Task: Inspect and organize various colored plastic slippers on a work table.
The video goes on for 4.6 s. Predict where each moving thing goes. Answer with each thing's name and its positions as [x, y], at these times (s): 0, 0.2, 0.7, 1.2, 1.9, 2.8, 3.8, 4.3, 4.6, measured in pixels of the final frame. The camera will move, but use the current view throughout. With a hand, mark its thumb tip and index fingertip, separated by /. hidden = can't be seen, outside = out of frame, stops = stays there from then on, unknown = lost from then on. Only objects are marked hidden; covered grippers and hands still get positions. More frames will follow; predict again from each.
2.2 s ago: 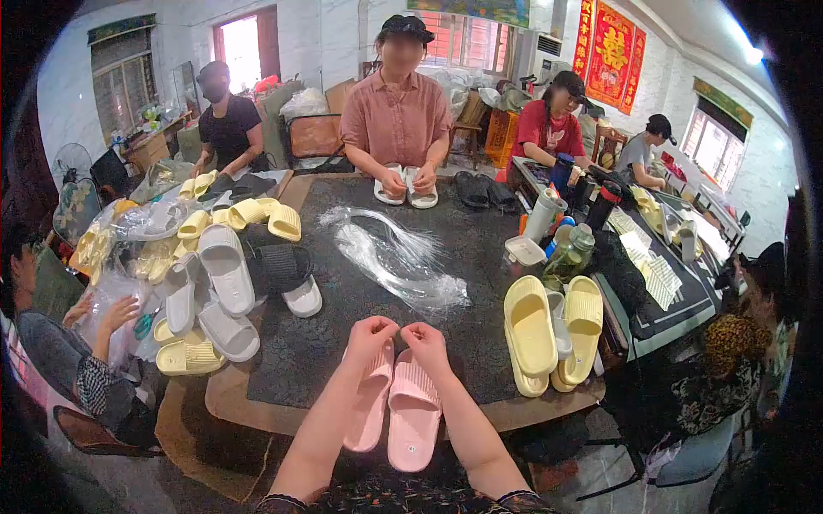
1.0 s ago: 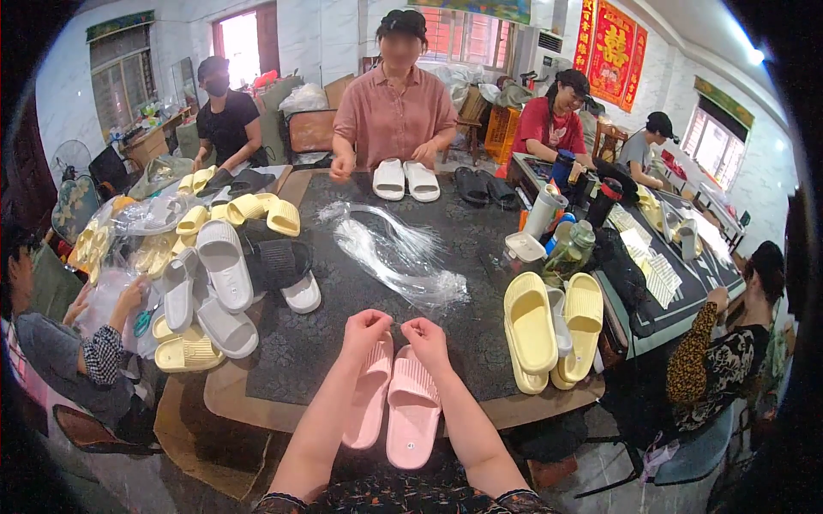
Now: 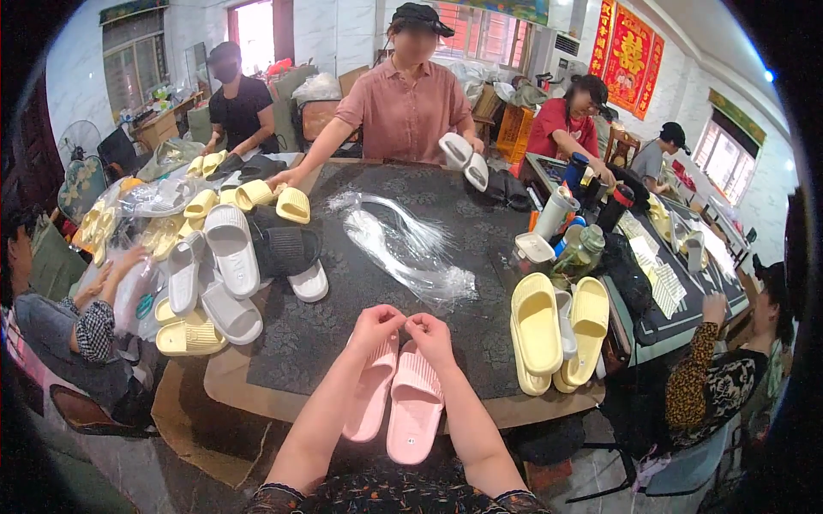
left hand: [399, 316]/[399, 318] [396, 312]/[396, 314] [397, 313]/[396, 315] [403, 318]/[402, 318] [279, 189]/[253, 172] [416, 316]/[412, 310] [408, 316]/[407, 316] [403, 312]/[402, 312] [404, 312]/[400, 302]

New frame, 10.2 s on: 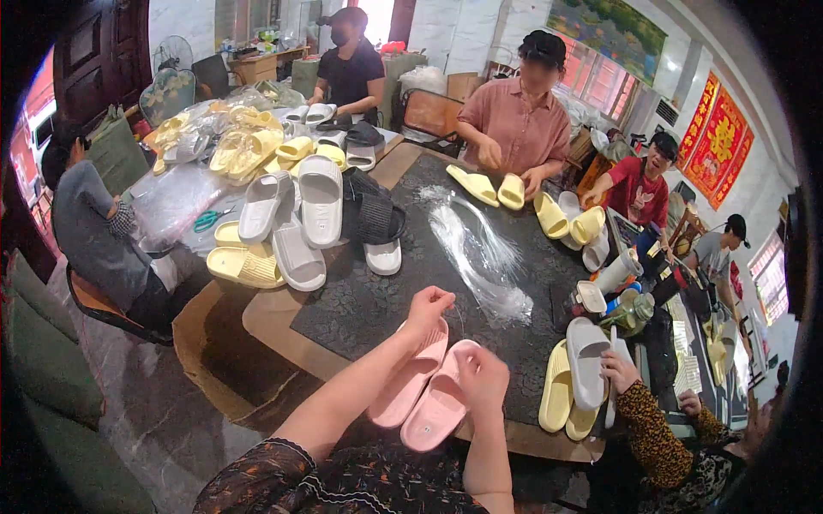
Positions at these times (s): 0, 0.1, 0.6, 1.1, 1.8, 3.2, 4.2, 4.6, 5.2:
pair of pink slippers: [424, 385] [425, 385] [433, 376] [430, 379] [495, 386] [592, 379] stops
pair of light grey slippers: [296, 203] [296, 203] [296, 203] [288, 201] [383, 265] [426, 358] [427, 389] stops
left hand: [452, 295]/[450, 298] [449, 293]/[447, 296] [399, 270]/[390, 254] [309, 198]/[292, 186] [365, 281]/[362, 253] [432, 309]/[428, 298] [459, 303]/[458, 304] [461, 312]/[463, 308] [456, 322]/[454, 318]
right hand: [462, 354]/[467, 355] [440, 378]/[450, 380] [430, 373]/[443, 372] [429, 377]/[442, 376] [504, 396]/[511, 390] [447, 305]/[447, 299] [465, 316]/[463, 318] [465, 314]/[459, 319] [463, 322]/[462, 323]

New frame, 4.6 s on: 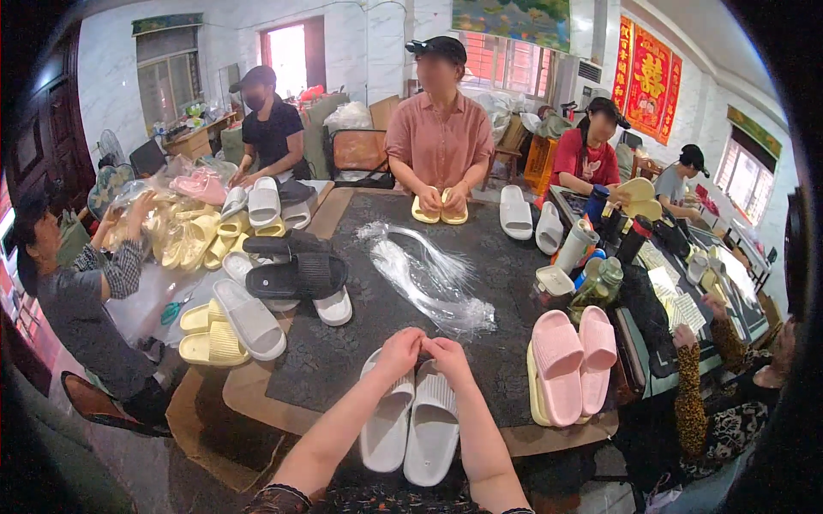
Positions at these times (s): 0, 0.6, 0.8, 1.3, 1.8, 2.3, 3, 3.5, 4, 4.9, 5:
right hand: [425, 341]/[422, 347] [426, 348]/[425, 350] [437, 346]/[438, 349] [430, 348]/[432, 348] [437, 347]/[439, 347] [431, 349]/[431, 349] [430, 349]/[430, 349] [436, 342]/[434, 343] stops

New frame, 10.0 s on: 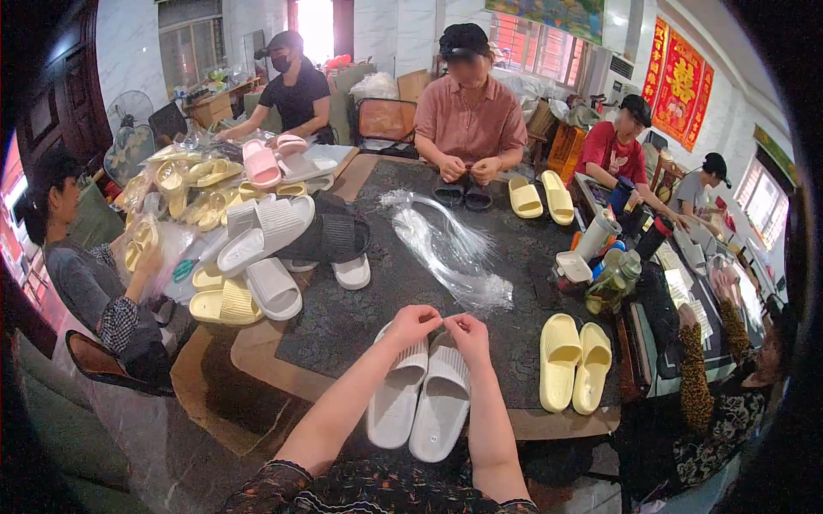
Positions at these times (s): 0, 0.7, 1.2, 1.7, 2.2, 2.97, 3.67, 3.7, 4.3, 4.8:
pair of light grey slippers: [419, 393] [419, 393] [419, 393] [419, 393] [419, 393] [421, 389] [433, 388] [438, 389] [580, 351] [572, 352]
light grey slipper: [246, 224] [246, 224] [246, 224] [246, 224] [246, 224] [246, 224] [268, 251] [271, 250] [364, 340] [372, 338]
light grey slipper: [267, 234] [267, 234] [267, 234] [267, 234] [267, 234] [267, 234] [303, 203] [316, 214] [425, 381] [421, 383]
left hand: [439, 321]/[436, 320] [439, 320]/[437, 319] [437, 320]/[436, 320] [440, 318]/[437, 318] [435, 313]/[432, 315] [308, 250]/[294, 239] [301, 255]/[290, 207] [313, 279]/[300, 218] [437, 413]/[447, 376] [359, 349]/[353, 319]
right hand: [448, 320]/[448, 322] [454, 316]/[453, 318] [451, 318]/[451, 319] [460, 315]/[458, 316] [447, 337]/[456, 331] [429, 389]/[441, 383] [447, 387]/[454, 379] [451, 386]/[458, 378] [591, 345]/[603, 335] [463, 367]/[479, 358]

